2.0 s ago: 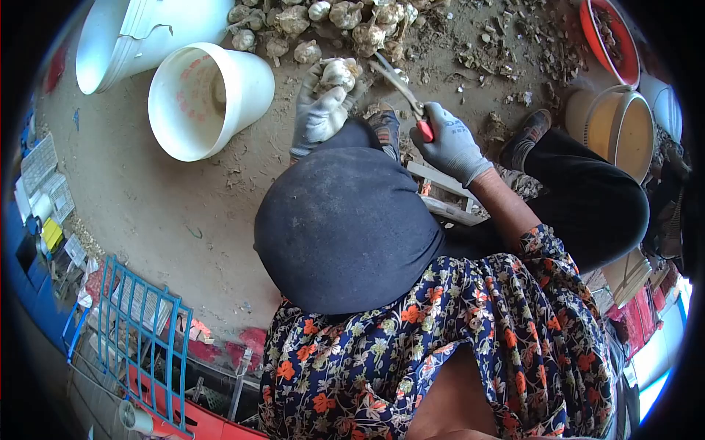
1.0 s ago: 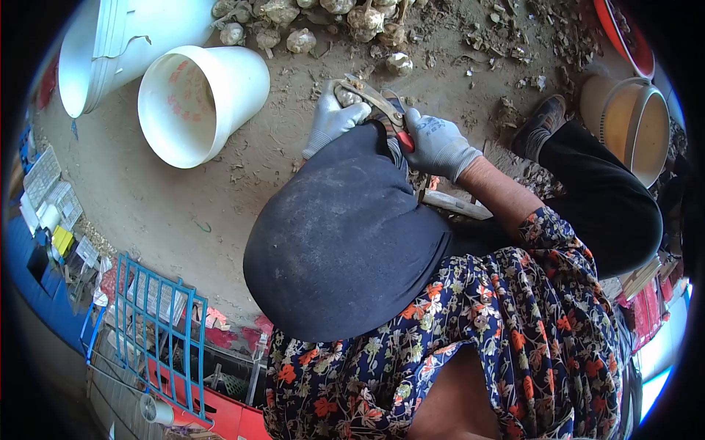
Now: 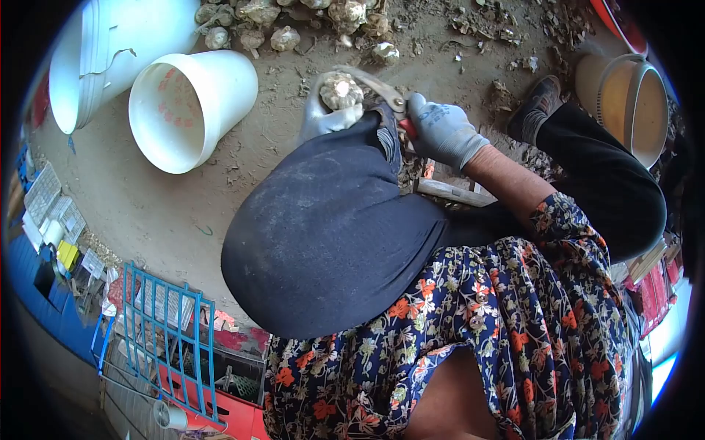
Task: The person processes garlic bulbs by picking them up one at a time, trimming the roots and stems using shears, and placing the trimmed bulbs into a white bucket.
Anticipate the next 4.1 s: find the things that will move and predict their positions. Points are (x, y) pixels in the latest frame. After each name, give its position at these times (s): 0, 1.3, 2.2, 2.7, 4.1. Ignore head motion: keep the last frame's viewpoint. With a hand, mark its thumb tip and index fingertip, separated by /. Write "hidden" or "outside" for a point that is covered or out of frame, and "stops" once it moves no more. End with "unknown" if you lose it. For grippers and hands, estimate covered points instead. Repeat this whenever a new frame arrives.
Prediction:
red-handled shears: (394, 100) (408, 78) (399, 84) (421, 83) (430, 86)
garlic bulb: (285, 38) (310, 53) (344, 66) hidden hidden
garlic bulb: (260, 11) (260, 11) (260, 11) hidden (353, 62)
left hand: (356, 107)/(348, 82) (323, 62)/(309, 44) (368, 82)/(342, 47) (257, 18)/outside (367, 85)/(356, 45)
right hand: (405, 123)/(419, 111) (416, 105)/(426, 96) (402, 110)/(419, 100) (426, 108)/(438, 104) (436, 113)/(449, 100)

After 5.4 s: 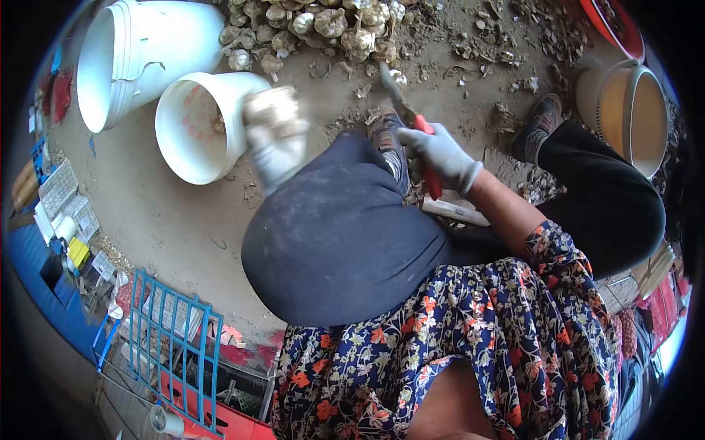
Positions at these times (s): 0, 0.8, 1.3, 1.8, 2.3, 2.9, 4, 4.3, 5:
red-handled shears: (408, 113) (404, 79) (402, 93) (425, 123) (409, 114) (422, 108) (411, 113) (416, 111) (422, 95)
garlic bulb: hidden (305, 22) (342, 60) (333, 60) (312, 81) hidden hidden hidden hidden
garlic bulb: (304, 22) (304, 22) (304, 22) (304, 22) (304, 22) (292, 29) (345, 69) (303, 70) hidden
left hand: (248, 135)/(261, 98) (323, 37)/(299, 8) (355, 84)/(329, 36) (334, 82)/(332, 44) (318, 83)/(316, 70) (303, 37)/(293, 15) (357, 78)/(356, 58) (315, 78)/(309, 63) (371, 53)/(336, 37)
right hand: (393, 135)/(402, 148) (408, 106)/(421, 86) (406, 119)/(425, 91) (419, 149)/(427, 133) (403, 143)/(407, 139) (420, 135)/(432, 126) (400, 138)/(410, 124) (411, 140)/(418, 139) (425, 115)/(437, 109)

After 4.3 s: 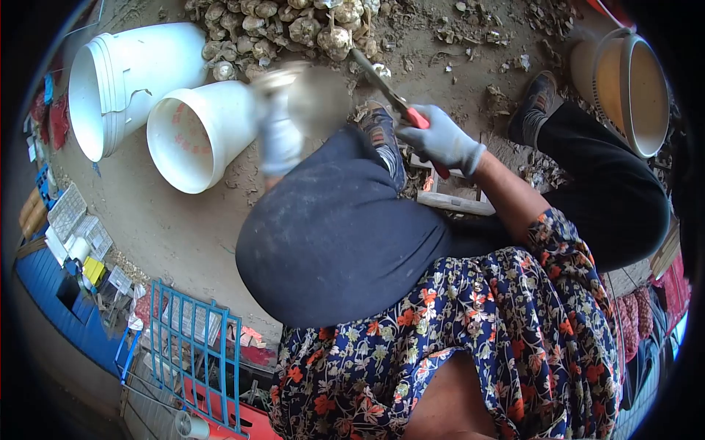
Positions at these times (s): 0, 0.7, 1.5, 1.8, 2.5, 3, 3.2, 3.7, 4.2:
red-handled shears: (399, 104) (406, 87) (405, 99) (408, 104) (423, 92) (426, 103) (409, 104) (365, 93) (380, 102)
garlic bulb: (335, 42) (331, 44) (326, 71) (327, 75) (251, 95) hidden hidden hidden hidden
garlic bulb: hidden hidden hidden hidden hidden hidden (256, 74) (292, 77) (313, 78)
left hand: (291, 87)/(284, 73) (350, 51)/(313, 40) (349, 92)/(327, 48) (358, 97)/(330, 54) (273, 97)/(245, 84) (266, 75)/(238, 74) (273, 74)/(255, 68) (320, 83)/(274, 61) (337, 84)/(292, 59)
right hand: (396, 135)/(404, 133) (410, 107)/(423, 99) (410, 132)/(429, 108) (410, 135)/(429, 108) (427, 115)/(442, 108) (431, 125)/(446, 120) (412, 121)/(426, 115) (373, 125)/(386, 92) (387, 133)/(403, 109)

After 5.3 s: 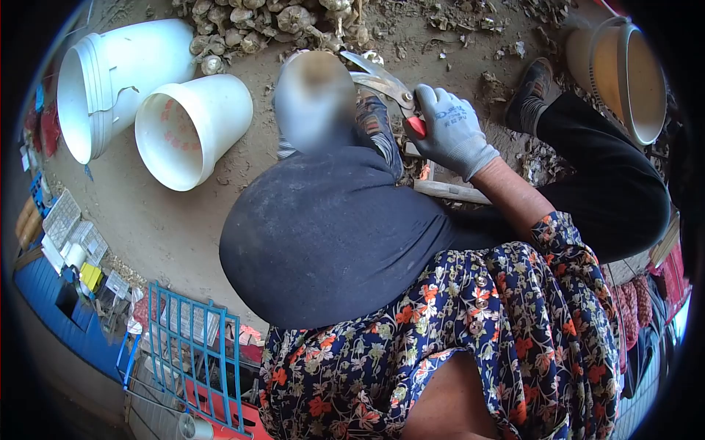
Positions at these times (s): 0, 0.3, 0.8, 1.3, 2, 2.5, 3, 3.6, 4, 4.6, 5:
red-handled shears: (401, 93) (385, 85) (387, 100) (415, 87) (367, 61) (404, 106) (393, 107) (379, 104) (388, 108) (395, 107) (425, 102)
garlic bulb: (317, 70) (327, 72) (293, 62) (169, 127) hidden hidden hidden hidden hidden hidden hidden
garlic bulb: (294, 19) (294, 19) (294, 19) (294, 19) (293, 37) (305, 74) (301, 80) (310, 88) (319, 98) (339, 110) (171, 119)
left hand: (344, 81)/(306, 56) (356, 90)/(320, 56) (310, 71)/(293, 55) (188, 114)/(152, 128) (310, 41)/(274, 26) (304, 94)/(282, 83) (303, 82)/(289, 67) (332, 102)/(300, 67) (335, 104)/(316, 81) (339, 126)/(334, 91) (229, 75)/(198, 80)
right hand: (405, 126)/(421, 102) (391, 113)/(407, 93) (384, 132)/(401, 112) (408, 108)/(425, 110) (369, 87)/(387, 76) (404, 128)/(419, 128) (397, 128)/(413, 118) (387, 127)/(405, 106) (394, 134)/(411, 121) (410, 132)/(421, 118) (429, 128)/(443, 124)

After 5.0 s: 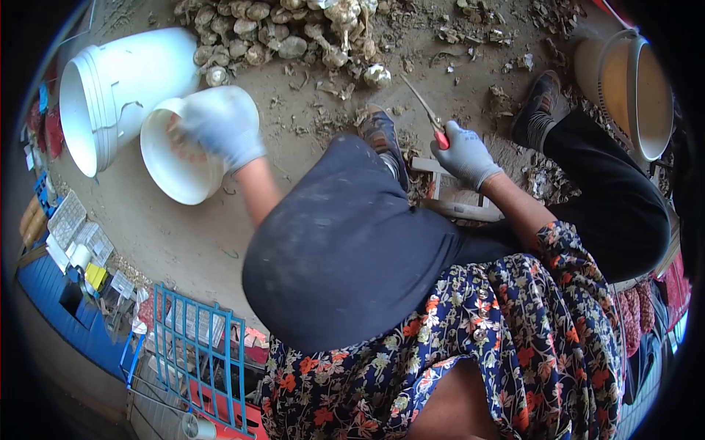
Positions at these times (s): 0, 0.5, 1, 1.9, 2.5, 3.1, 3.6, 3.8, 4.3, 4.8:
red-handled shears: (432, 117) (419, 101) (437, 100) (430, 91) (440, 116) (455, 134) (470, 123) (457, 125) (448, 108) (448, 104)
garlic bulb: (334, 57) (344, 62) (349, 63) (348, 64) (380, 112) (306, 99) hidden hidden hidden hidden
left hand: (239, 89)/(208, 93) (359, 71)/(327, 51) (364, 75)/(340, 39) (380, 84)/(342, 36) (393, 139)/(386, 79) (350, 127)/(329, 88) (385, 86)/(362, 66) (395, 81)/(370, 59) (410, 82)/(386, 54) (399, 91)/(379, 31)
right hand: (436, 144)/(450, 139) (425, 124)/(432, 112) (431, 124)/(442, 123) (438, 119)/(454, 94) (455, 138)/(466, 114) (463, 161)/(473, 147) (470, 146)/(481, 143) (458, 148)/(469, 143) (442, 129)/(453, 127) (455, 140)/(470, 122)

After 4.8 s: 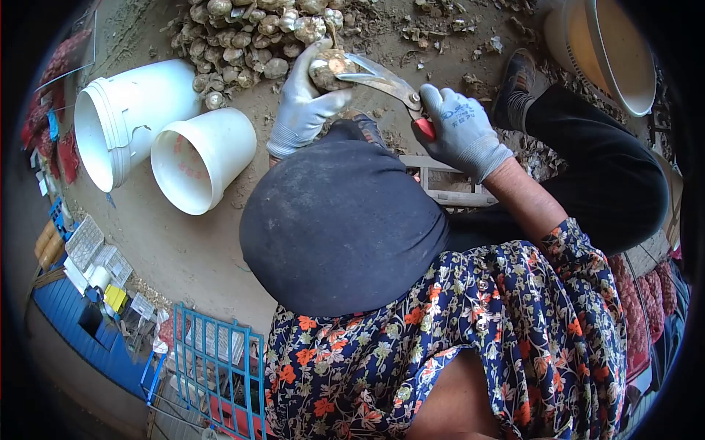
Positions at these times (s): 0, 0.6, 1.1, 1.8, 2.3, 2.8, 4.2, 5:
red-handled shears: (405, 95) (400, 102) (422, 102) (365, 90) (363, 85) (388, 88) (391, 111) (380, 116)
garlic bulb: (332, 69) (336, 90) hidden hidden hidden hidden hidden hidden
garlic bulb: (275, 68) (275, 68) (275, 68) (288, 84) (310, 83) (304, 79) (322, 104) (330, 117)
left hand: (350, 89)/(327, 42) (354, 103)/(331, 73) (247, 86)/(240, 103) (308, 84)/(300, 75) (331, 85)/(320, 72) (324, 81)/(294, 64) (346, 112)/(324, 92) (344, 128)/(321, 104)
right hand: (418, 126)/(430, 107) (417, 126)/(428, 114) (426, 125)/(439, 122) (374, 114)/(382, 91) (369, 115)/(380, 87) (394, 113)/(406, 98) (397, 134)/(410, 118) (394, 139)/(404, 126)

